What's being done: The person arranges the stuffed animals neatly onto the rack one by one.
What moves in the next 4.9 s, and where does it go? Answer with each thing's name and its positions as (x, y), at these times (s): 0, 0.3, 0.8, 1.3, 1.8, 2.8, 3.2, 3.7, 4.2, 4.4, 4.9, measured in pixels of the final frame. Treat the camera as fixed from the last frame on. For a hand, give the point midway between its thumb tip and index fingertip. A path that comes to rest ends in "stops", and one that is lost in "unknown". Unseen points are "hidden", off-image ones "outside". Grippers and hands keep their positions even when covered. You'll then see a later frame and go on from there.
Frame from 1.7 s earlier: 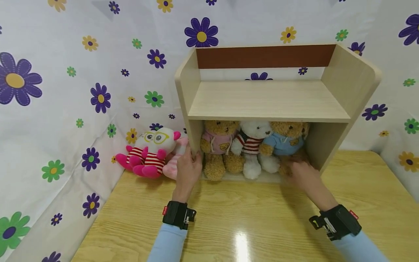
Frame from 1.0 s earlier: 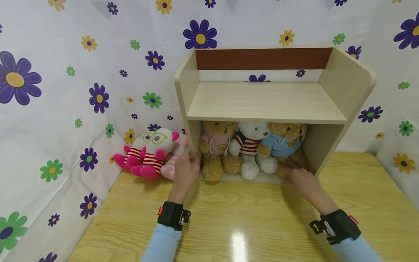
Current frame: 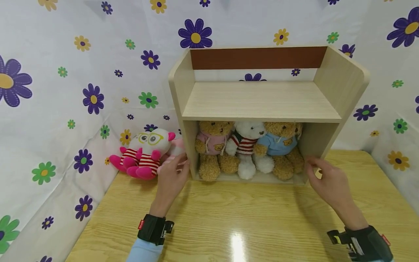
pink and white plush panda with yellow glasses: (153, 151) (153, 151) (153, 151) (153, 151) (153, 155) (153, 155) (153, 156) (152, 158) (151, 160) (149, 159) (141, 150)
left hand: (185, 157) (179, 160) (159, 154) (142, 152) (144, 160) (148, 161) (148, 162) (147, 163) (145, 164) (144, 164) (139, 156)
right hand: (295, 161) (304, 156) (310, 149) (309, 147) (309, 149) stops

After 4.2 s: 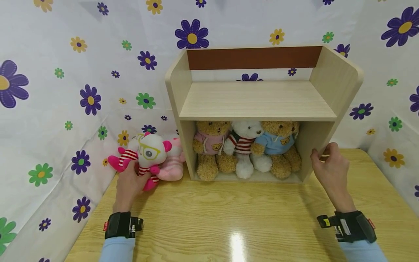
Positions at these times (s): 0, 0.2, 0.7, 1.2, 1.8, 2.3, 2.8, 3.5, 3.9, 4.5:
pink and white plush panda with yellow glasses: (149, 160) (147, 159) (139, 150) (137, 145) (138, 138) (151, 126) (201, 85) (221, 60) (216, 59) (215, 58)
left hand: (143, 165) (142, 164) (137, 157) (136, 152) (138, 146) (151, 138) (192, 105) (213, 85) (211, 95) (204, 88)

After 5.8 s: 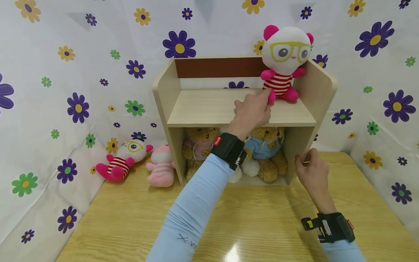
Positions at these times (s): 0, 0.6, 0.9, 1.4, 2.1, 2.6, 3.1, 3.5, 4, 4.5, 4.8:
light pink plush hippo: (161, 165) (161, 165) (161, 165) (161, 165) (161, 164) (161, 164) (159, 164) (159, 164) (135, 144) (116, 115) (159, 95)
left hand: (259, 103) (251, 114) (226, 161) (158, 169) (160, 162) (158, 164) (157, 165) (155, 164) (135, 149) (134, 131) (168, 119)
right hand: (289, 156) (288, 157) (288, 157) (289, 158) (288, 157) (288, 157) (292, 142) (292, 142) (292, 143) (289, 151) (288, 153)

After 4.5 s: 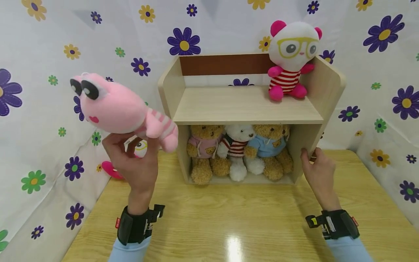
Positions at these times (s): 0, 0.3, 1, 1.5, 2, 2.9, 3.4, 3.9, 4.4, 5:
light pink plush hippo: (126, 114) (168, 93) (221, 70) (226, 66) (227, 63) (248, 61) stops
left hand: (140, 129) (174, 117) (221, 102) (229, 102) (214, 98) (233, 98) (229, 96) (238, 135) (234, 179) (200, 188)

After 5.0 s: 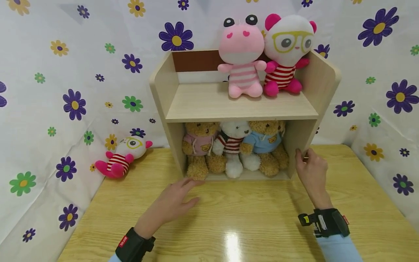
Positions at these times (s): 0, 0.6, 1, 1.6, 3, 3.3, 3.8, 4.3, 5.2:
pink and white plush panda with yellow glasses: (123, 156) (123, 156) (123, 156) (126, 154) (135, 162) (135, 162) (130, 153) (124, 132) (112, 112)
left hand: (196, 186) (160, 168) (137, 154) (123, 162) (132, 159) (131, 159) (126, 151) (121, 135) (120, 126)

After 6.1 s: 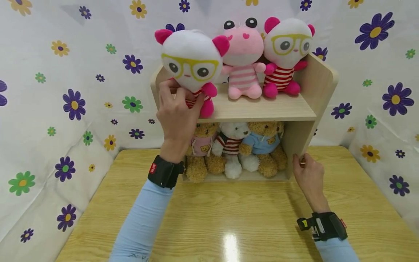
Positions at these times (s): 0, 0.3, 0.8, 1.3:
pink and white plush panda with yellow glasses: (193, 73) (193, 64) (196, 63) hidden
left hand: (190, 98) (192, 88) (198, 92) unknown

